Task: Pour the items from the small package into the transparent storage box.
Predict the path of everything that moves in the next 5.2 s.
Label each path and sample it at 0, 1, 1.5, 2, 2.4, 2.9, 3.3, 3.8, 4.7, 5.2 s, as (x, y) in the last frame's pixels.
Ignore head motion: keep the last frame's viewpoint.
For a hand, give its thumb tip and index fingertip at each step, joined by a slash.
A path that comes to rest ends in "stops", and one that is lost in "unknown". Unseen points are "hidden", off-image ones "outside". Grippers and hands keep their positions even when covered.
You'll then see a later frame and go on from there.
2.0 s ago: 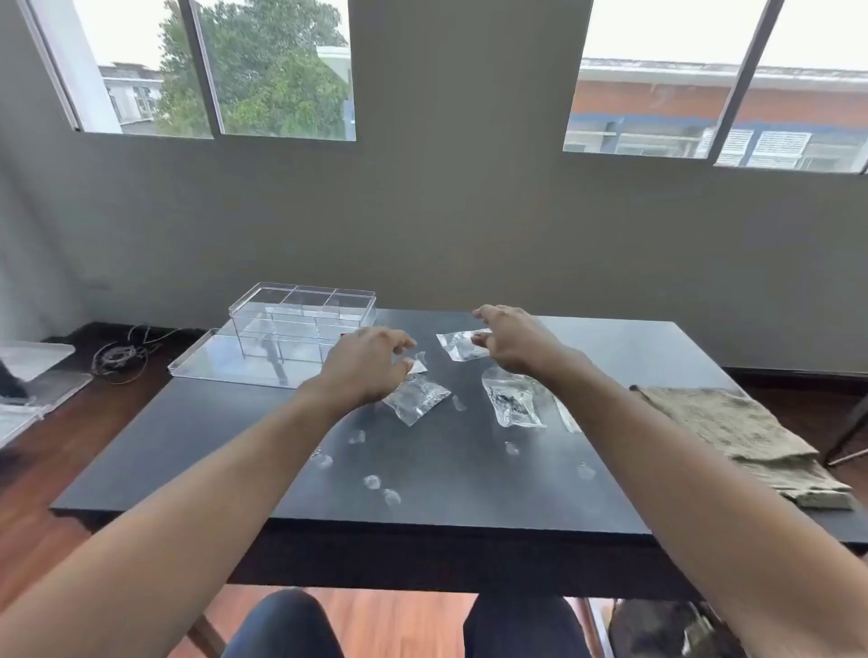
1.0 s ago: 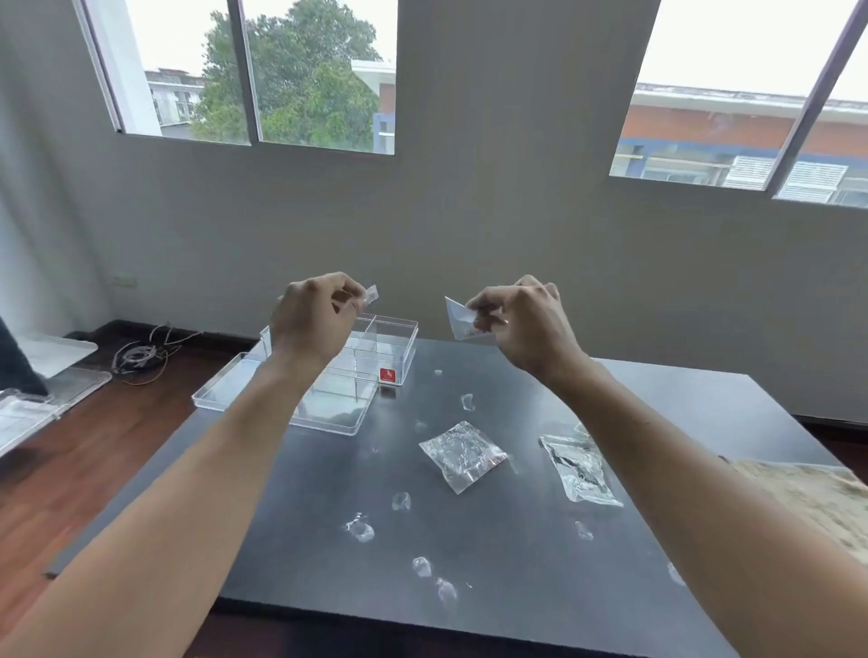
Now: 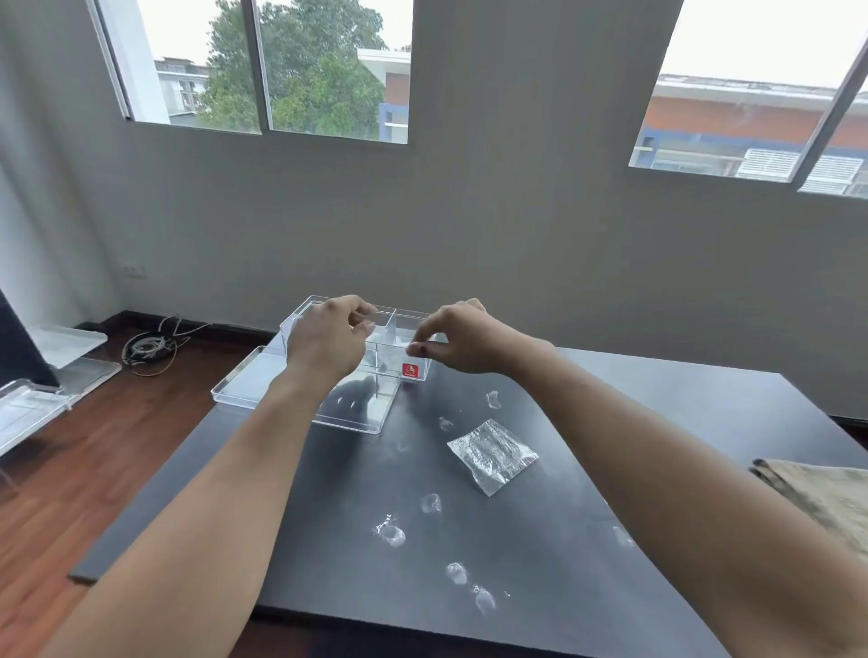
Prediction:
clear plastic packet with reddish beads: (492, 456) (492, 456) (501, 457) (485, 456) (465, 443) (379, 286) (369, 318) hidden hidden hidden
clear zip packet with dark beads: (617, 471) (617, 471) (624, 484) (626, 468) (565, 370) (462, 307) (410, 316) hidden hidden hidden
left hand: (369, 323)/(373, 315) (491, 414)/(479, 394) (510, 469)/(496, 414) (490, 440)/(487, 400) (483, 382)/(490, 369) (361, 255)/(361, 247) (357, 300)/(357, 296) (361, 322)/(368, 321) (351, 321)/(364, 348) (352, 313)/(370, 324)
right hand: (409, 346)/(415, 351) (572, 387)/(569, 385) (600, 465)/(591, 423) (606, 411)/(613, 410) (579, 326)/(578, 316) (501, 288)/(499, 292) (436, 299)/(431, 299) (408, 333)/(440, 362) (412, 366)/(414, 353) (419, 360)/(422, 336)

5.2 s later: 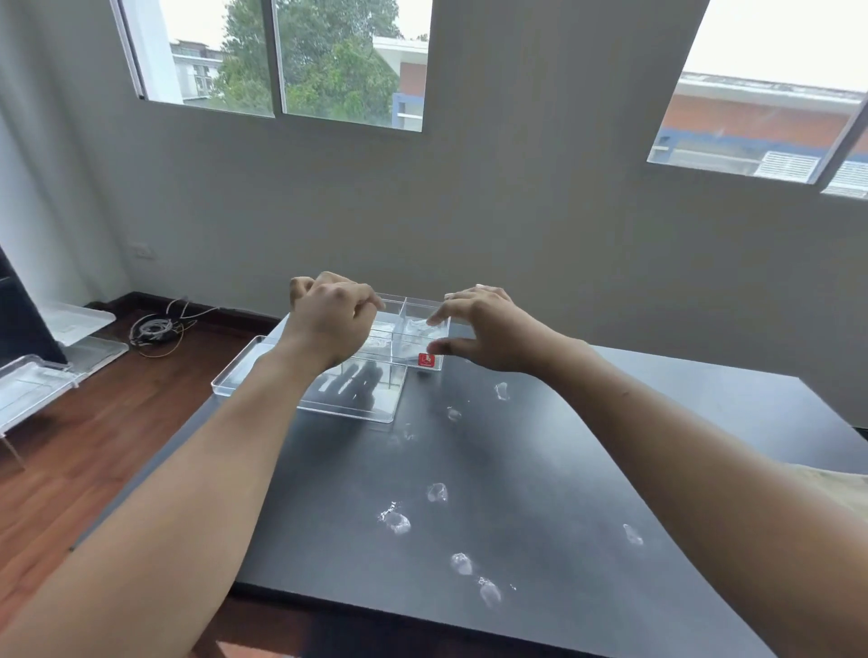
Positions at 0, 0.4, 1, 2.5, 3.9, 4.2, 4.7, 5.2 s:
clear packet with small charms: (681, 449) (681, 449) (691, 442) (350, 247) (313, 288) (314, 287) (303, 286) (296, 298)
clear zip packet with silver charms: (721, 494) (721, 494) (723, 492) (476, 251) (336, 249) (328, 242) (320, 251) (299, 276)
left hand: (362, 297)/(380, 310) (507, 321)/(516, 320) (704, 452)/(670, 405) (336, 244)/(344, 264) (318, 292)/(317, 273) (338, 290)/(325, 273) (320, 297)/(319, 304) (306, 299)/(294, 281)
right hand: (428, 347)/(433, 323) (590, 349)/(589, 331) (738, 509)/(726, 435) (501, 245)/(491, 261) (368, 250)/(365, 244) (365, 245)/(361, 247) (353, 254)/(351, 261) (321, 285)/(327, 282)

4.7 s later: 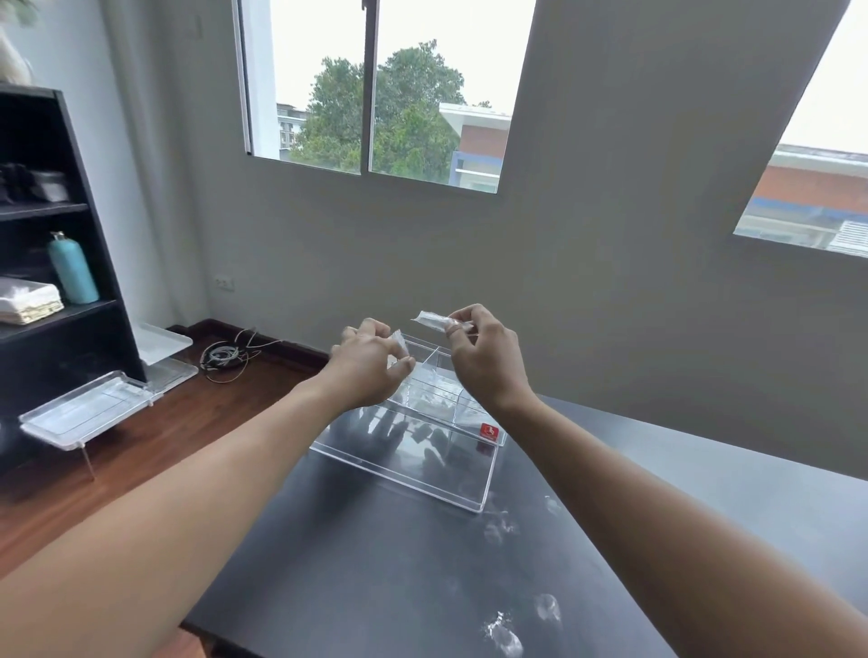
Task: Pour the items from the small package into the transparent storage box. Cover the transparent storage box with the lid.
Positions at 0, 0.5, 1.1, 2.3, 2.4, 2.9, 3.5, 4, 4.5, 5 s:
clear zip packet with silver charms: (435, 322) (409, 343) (415, 369) (415, 378) (415, 378) (415, 378) (415, 378) (415, 378) (415, 378) hidden
transparent box lid: (406, 449) (406, 449) (406, 449) (406, 449) (406, 449) (420, 462) (416, 442) (425, 376) (451, 342) (446, 366)
left hand: (413, 358)/(408, 364) (400, 360)/(389, 340) (401, 370)/(409, 378) (414, 373)/(416, 373) (415, 380)/(416, 377) (383, 484)/(380, 469) (365, 432)/(364, 437) (368, 351)/(357, 323) (414, 306)/(393, 302) (399, 335)/(396, 327)
right hand: (457, 322)/(452, 327) (420, 349)/(421, 344) (416, 371)/(409, 363) (464, 376)/(448, 367) (465, 391)/(450, 379) (461, 503)/(475, 490) (468, 492)/(465, 462) (525, 400)/(517, 387) (472, 422)/(505, 319) (473, 415)/(495, 348)

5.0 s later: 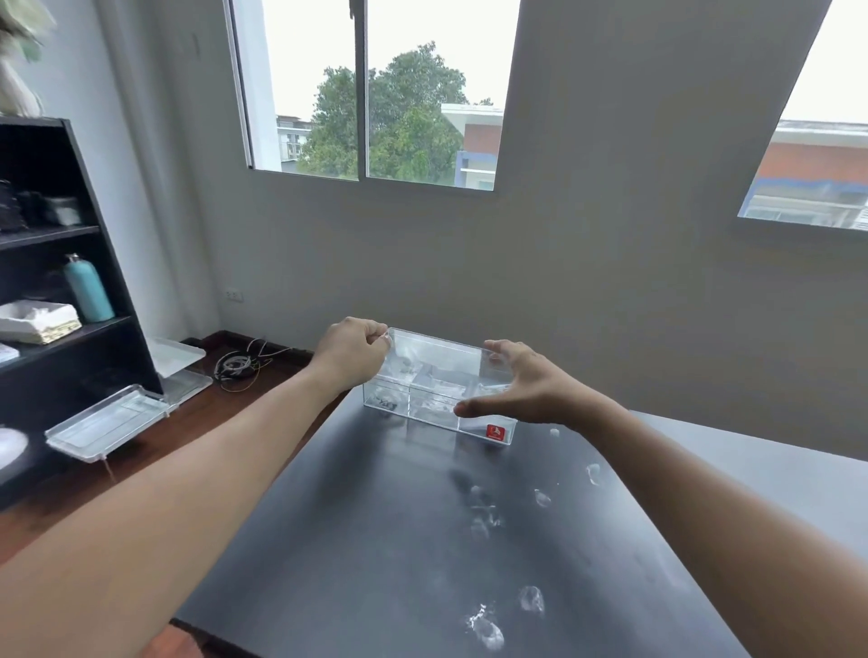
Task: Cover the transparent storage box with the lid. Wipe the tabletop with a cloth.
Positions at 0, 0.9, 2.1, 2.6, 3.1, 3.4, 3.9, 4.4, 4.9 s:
beige cloth: outside outside outside outside outside outside outside outside (739, 638)
left hand: (387, 336)/(385, 329) (384, 348)/(379, 353) (431, 334)/(427, 321) (673, 454)/(663, 435) outside outside outside outside/(843, 475) (645, 506)/(629, 481)
right hand: (458, 412)/(483, 344) (464, 412)/(491, 351) (506, 399)/(525, 348) (788, 476)/(780, 424) outside outside outside outside (752, 546)/(751, 523)

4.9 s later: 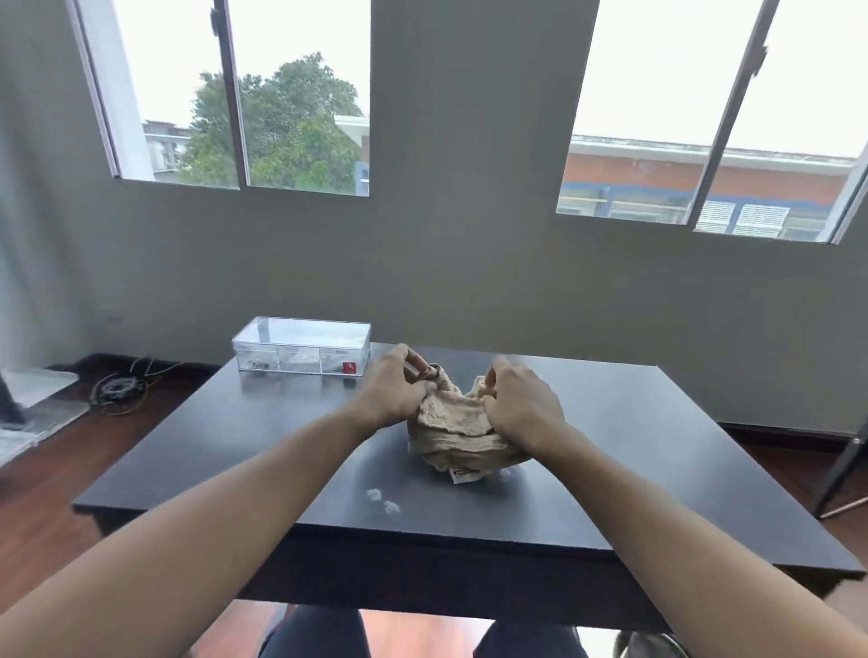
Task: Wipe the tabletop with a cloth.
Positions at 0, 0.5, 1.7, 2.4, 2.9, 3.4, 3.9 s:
beige cloth: (458, 427) (429, 426) (465, 476) (493, 489) (433, 483) (530, 392) (437, 449)
left hand: (432, 384)/(424, 373) (318, 402)/(326, 389) (293, 408)/(308, 393) (320, 415)/(332, 402) (353, 417)/(365, 408) (325, 416)/(335, 403) (319, 417)/(332, 405)
right hand: (491, 396)/(493, 385) (419, 420)/(419, 396) (454, 477)/(477, 431) (463, 484)/(494, 438) (388, 477)/(386, 432) (517, 374)/(520, 360) (447, 460)/(427, 427)

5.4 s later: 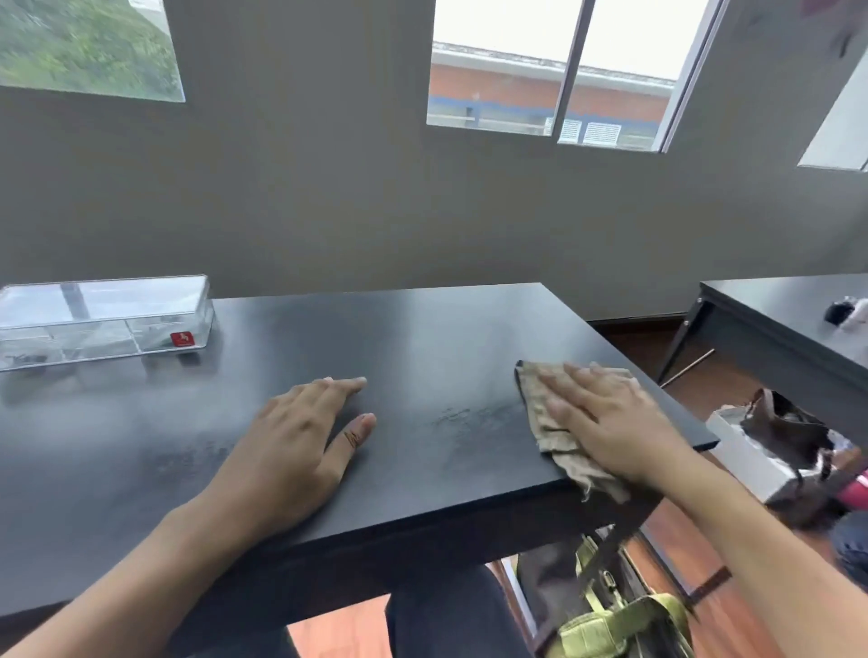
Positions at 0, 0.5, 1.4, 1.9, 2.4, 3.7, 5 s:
beige cloth: (580, 421) (475, 450) (452, 428) (348, 368) (284, 474) (134, 487) (542, 318)
left hand: (365, 418)/(362, 383) (355, 425)/(366, 400) (255, 419)/(261, 399) (33, 462)/(54, 440) (30, 465)/(56, 445) (0, 471)/(28, 452) (371, 403)/(377, 371)
right hand: (564, 394)/(549, 357) (429, 456)/(414, 397) (425, 435)/(400, 385) (293, 361)/(315, 327) (206, 477)/(235, 407) (49, 480)/(104, 412) (526, 295)/(535, 286)

